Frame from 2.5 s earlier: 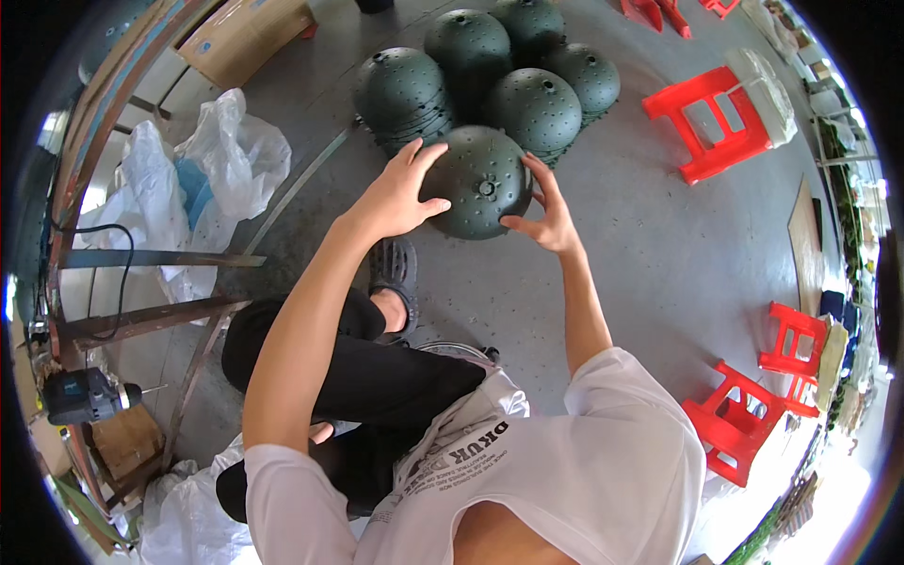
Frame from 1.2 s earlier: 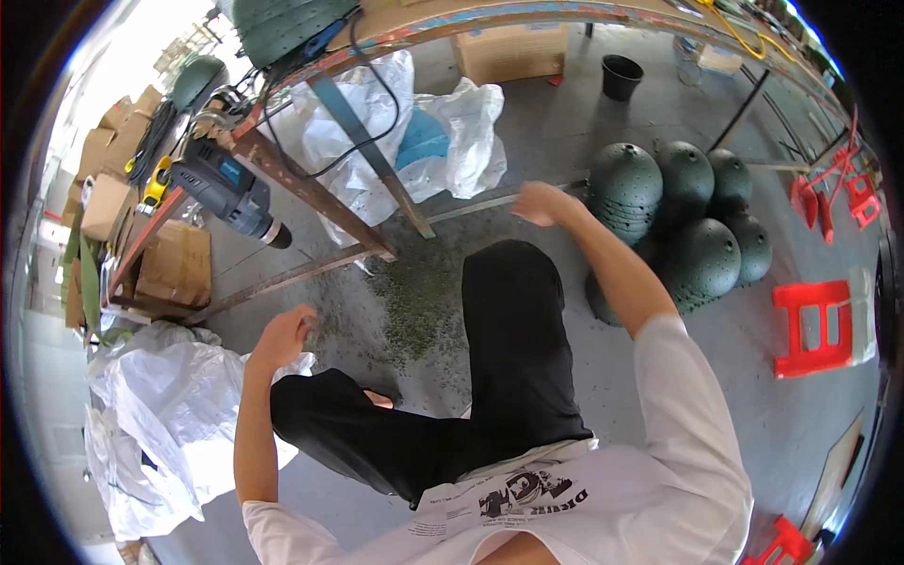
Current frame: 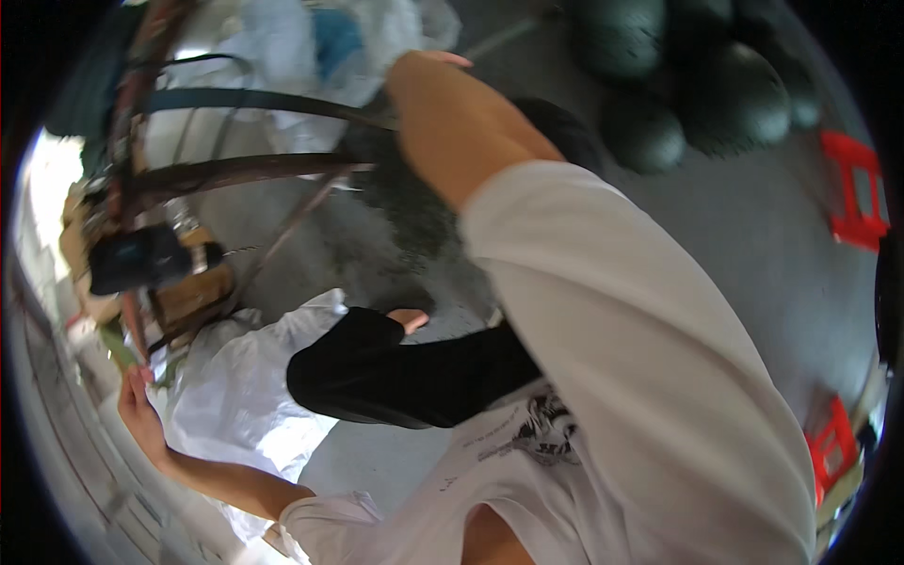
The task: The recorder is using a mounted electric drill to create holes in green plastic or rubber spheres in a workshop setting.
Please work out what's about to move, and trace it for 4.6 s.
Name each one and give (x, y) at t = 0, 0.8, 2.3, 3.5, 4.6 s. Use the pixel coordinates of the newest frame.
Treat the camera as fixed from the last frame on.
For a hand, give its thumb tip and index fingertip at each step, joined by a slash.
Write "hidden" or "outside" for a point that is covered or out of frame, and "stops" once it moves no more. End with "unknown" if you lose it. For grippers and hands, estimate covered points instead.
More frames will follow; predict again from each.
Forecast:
dark green perforated plastic dome: hidden hidden hidden (350, 309) (341, 262)
left hand: (137, 357)/(150, 366) (47, 248)/(55, 247) unknown
right hand: (471, 118)/(494, 113) (451, 77)/(479, 75) unknown

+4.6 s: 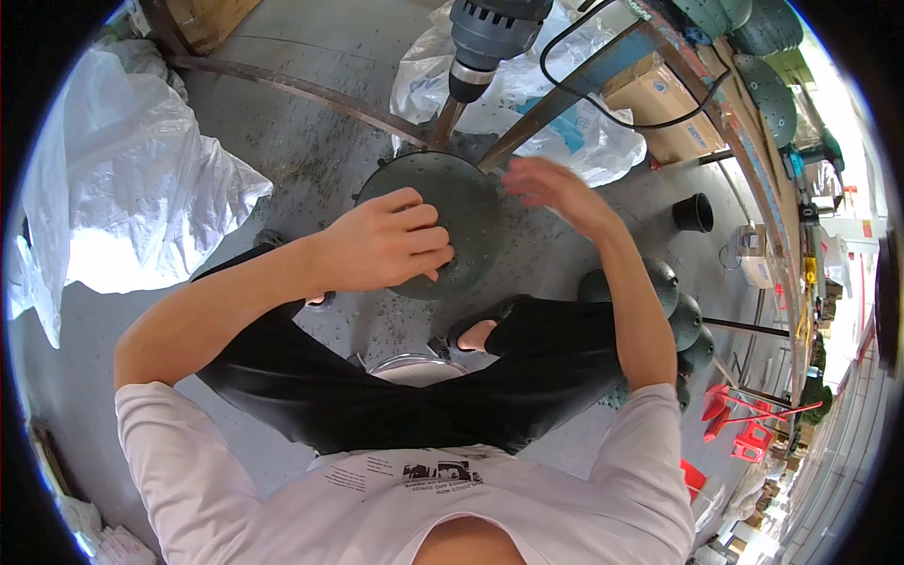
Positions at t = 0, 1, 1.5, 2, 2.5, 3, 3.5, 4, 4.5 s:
dark green perforated plastic dome: (431, 226) (425, 200) (429, 189) (431, 191) (430, 189) (432, 187) (430, 188) (432, 173) (434, 185)
left hand: (427, 272)/(436, 256) (407, 172)/(406, 155) (414, 164)/(409, 143) (411, 161)/(408, 142) (411, 157)/(405, 138) (412, 155)/(402, 135) (411, 152)/(402, 133) (404, 125)/(412, 111) (413, 156)/(411, 134)
right hand: (526, 164)/(512, 160) (495, 167)/(479, 171) (466, 167)/(465, 168) (468, 159)/(460, 165) (470, 156)/(462, 164) (473, 151)/(466, 159) (474, 147)/(466, 152) (490, 119)/(473, 128) (474, 152)/(466, 158)

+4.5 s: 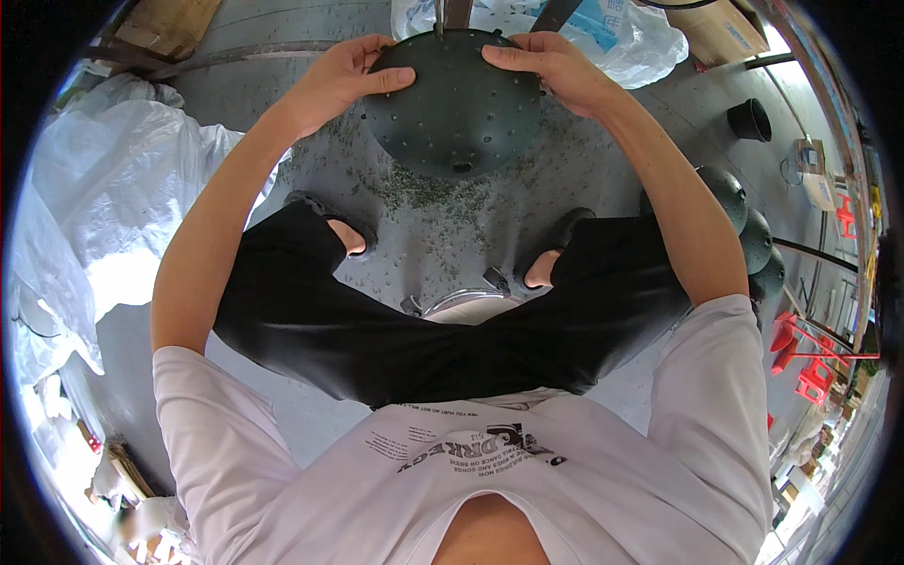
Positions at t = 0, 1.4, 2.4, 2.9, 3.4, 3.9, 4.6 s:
left hand: (413, 75)/(411, 55) (428, 73)/(429, 58) (432, 55)/(409, 39) (429, 55)/(403, 39) (430, 54)/(398, 40) stops

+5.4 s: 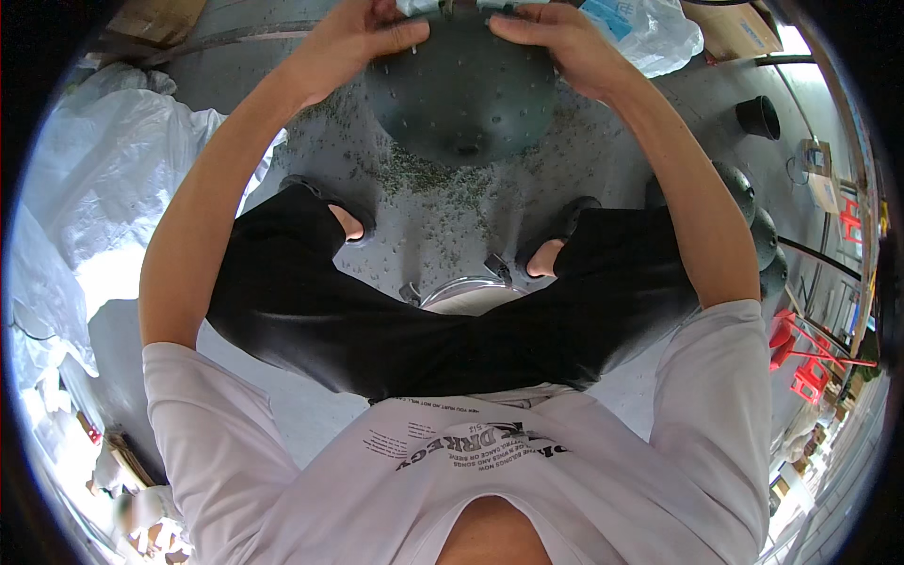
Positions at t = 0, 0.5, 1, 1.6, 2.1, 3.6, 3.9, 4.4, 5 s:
dark green perforated plastic dome: (460, 88) (459, 95) (455, 104) (439, 103) (465, 107) (457, 85) stops
left hand: (425, 14)/(390, 0) (432, 80)/(436, 46) (438, 95)/(436, 78) (393, 109)/(398, 83) (421, 109)/(423, 64) (419, 87)/(413, 35) (416, 87)/(409, 35) (411, 92)/(406, 35) (413, 83)/(401, 33)
right hand: (492, 8)/(488, 26) (478, 76)/(485, 54) (490, 66)/(483, 52) (523, 87)/(503, 61) (496, 69)/(486, 64) (483, 40)/(484, 39) (483, 36)/(482, 36) stops

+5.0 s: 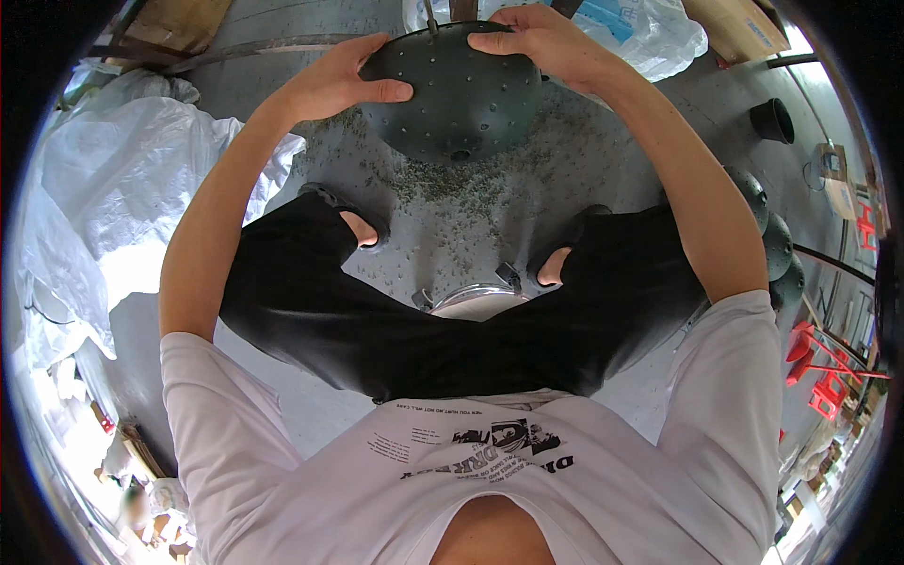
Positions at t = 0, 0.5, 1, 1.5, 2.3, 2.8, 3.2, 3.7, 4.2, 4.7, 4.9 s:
dark green perforated plastic dome: (449, 92) (450, 91) (440, 68) (459, 102) (449, 100) (445, 100) (454, 98) (456, 95) stops
left hand: (410, 94)/(402, 47) (411, 95)/(404, 49) (397, 60)/(401, 21) (426, 114)/(434, 62) (408, 125)/(411, 67) (412, 115)/(410, 55) (428, 114)/(425, 38) (426, 111)/(415, 39) (429, 108)/(417, 41) (426, 102)/(415, 35) (425, 101)/(411, 32)
right hand: (470, 41)/(474, 49) (468, 40)/(479, 52) outside/(466, 17) (467, 78)/(472, 59) (479, 92)/(479, 66) (479, 77)/(487, 63) (466, 72)/(469, 44) (466, 58)/(477, 54) (471, 53)/(484, 51) stops

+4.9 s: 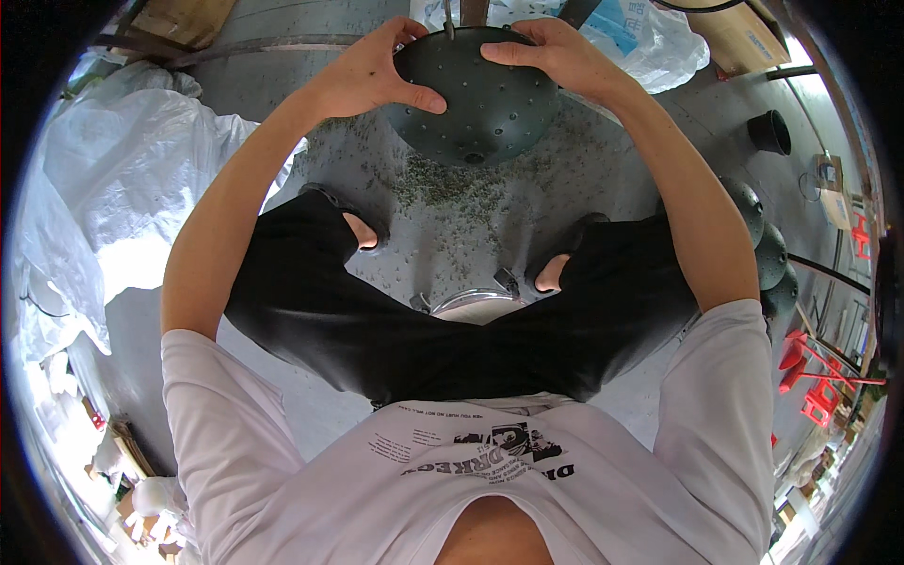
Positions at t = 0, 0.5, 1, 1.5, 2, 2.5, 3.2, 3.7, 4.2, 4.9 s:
left hand: (435, 106)/(423, 36) (429, 105)/(419, 29) (431, 107)/(417, 30) (441, 106)/(429, 32) (440, 111)/(442, 71) (432, 116)/(436, 64) (440, 108)/(438, 60) (452, 96)/(436, 44) stops
right hand: (483, 54)/(498, 57) (480, 55)/(494, 56) (483, 50)/(495, 58) (485, 55)/(496, 48) (498, 85)/(490, 50) (507, 86)/(505, 57) (500, 96)/(496, 77) (481, 76)/(478, 62) stops

